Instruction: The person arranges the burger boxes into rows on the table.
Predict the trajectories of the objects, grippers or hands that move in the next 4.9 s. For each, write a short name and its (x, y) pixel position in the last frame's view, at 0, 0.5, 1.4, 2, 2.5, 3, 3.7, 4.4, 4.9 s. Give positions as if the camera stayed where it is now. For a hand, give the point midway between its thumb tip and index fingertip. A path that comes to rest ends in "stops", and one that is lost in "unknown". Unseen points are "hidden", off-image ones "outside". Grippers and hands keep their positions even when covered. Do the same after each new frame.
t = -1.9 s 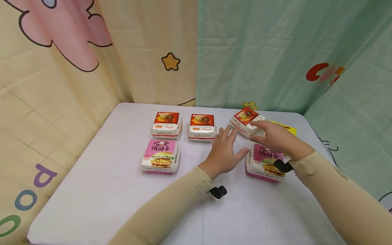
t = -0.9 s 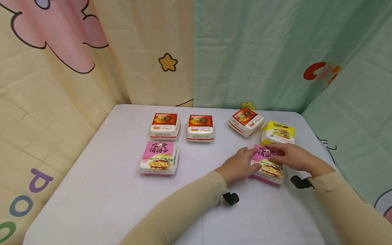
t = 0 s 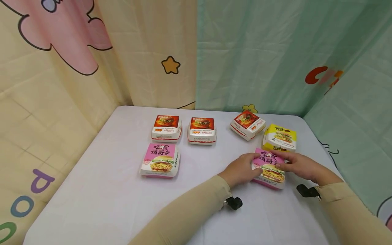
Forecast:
pink burger box: (269, 168) (269, 168) (269, 168) (268, 169) (262, 169) (248, 165) (223, 161) (213, 160) (210, 160)
right hand: (272, 159) (272, 159) (272, 159) (271, 159) (265, 159) (250, 155) (226, 152) (216, 151) (214, 151)

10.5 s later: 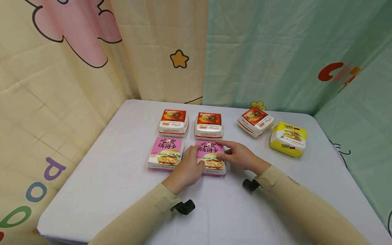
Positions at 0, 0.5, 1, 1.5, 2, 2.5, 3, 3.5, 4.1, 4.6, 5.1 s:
right hand: (215, 150) (215, 150) (215, 149) (215, 150) (215, 150) (215, 149) (216, 148) (218, 147) (232, 136) (254, 126) (265, 115)

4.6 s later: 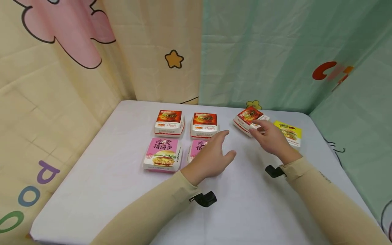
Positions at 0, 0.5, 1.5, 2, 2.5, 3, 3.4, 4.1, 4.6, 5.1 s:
red and white burger box: (251, 120) (251, 120) (255, 121) (251, 121) (251, 121) (250, 122) (249, 122) (246, 122) (243, 123) (242, 125)
left hand: (231, 140) (243, 115) (252, 119) (248, 122) (246, 122) (246, 123) (244, 123) (237, 122) (234, 122) (232, 124)
right hand: (250, 126) (260, 114) (263, 113) (259, 118) (259, 120) (259, 120) (257, 120) (251, 122) (249, 122) (248, 123)

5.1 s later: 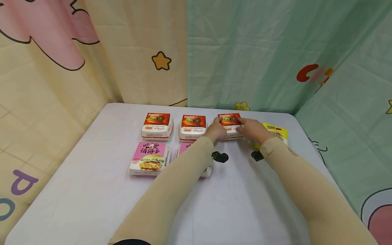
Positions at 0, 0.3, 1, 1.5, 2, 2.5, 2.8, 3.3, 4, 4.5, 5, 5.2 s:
left hand: (221, 125) (221, 126) (221, 126) (223, 125) (223, 125) (223, 125) (223, 125) (221, 125) (221, 124) (221, 121) (220, 115) (220, 116)

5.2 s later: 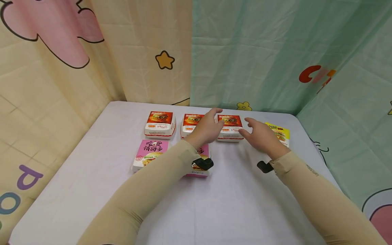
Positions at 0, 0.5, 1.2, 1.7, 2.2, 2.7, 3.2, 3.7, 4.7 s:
left hand: (223, 115) (227, 118) (235, 124) (245, 129) (257, 135) (268, 141) stops
right hand: (242, 125) (247, 125) (258, 128) (269, 129) (282, 129) (283, 130) (282, 134) stops

